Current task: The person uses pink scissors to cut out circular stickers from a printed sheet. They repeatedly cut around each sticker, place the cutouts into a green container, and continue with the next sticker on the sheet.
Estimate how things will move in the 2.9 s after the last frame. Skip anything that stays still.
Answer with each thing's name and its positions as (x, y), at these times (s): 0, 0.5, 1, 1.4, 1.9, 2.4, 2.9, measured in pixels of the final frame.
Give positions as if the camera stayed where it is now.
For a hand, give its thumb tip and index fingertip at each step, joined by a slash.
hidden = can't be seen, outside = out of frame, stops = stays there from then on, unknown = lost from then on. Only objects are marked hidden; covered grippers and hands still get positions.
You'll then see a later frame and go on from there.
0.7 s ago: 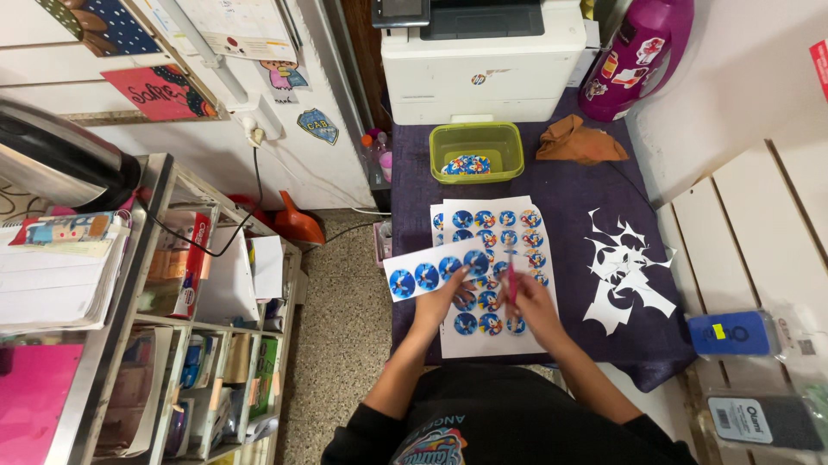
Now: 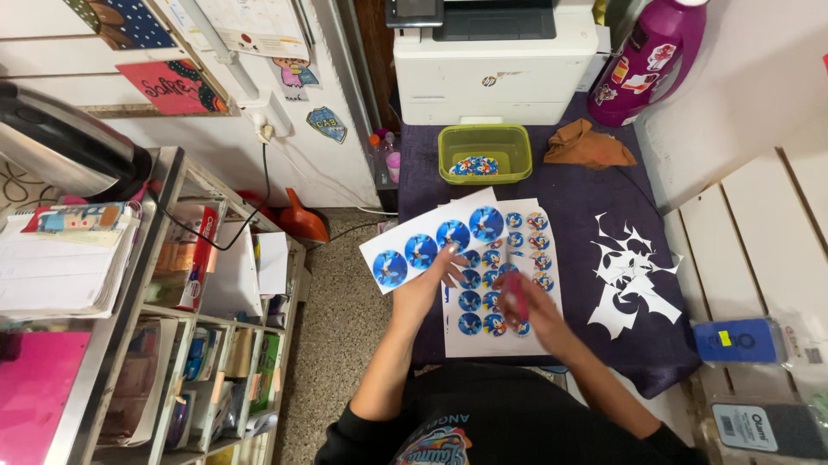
paper strip with four blue round stickers: (436, 242) (462, 249) (465, 250) (463, 249) (461, 247) (472, 255) (475, 258)
left hand: (458, 245)/(466, 259) (486, 250)/(490, 266) (491, 252)/(494, 268) (487, 251)/(491, 269) (485, 251)/(488, 271) (495, 258)/(496, 281) (504, 265)/(504, 285)

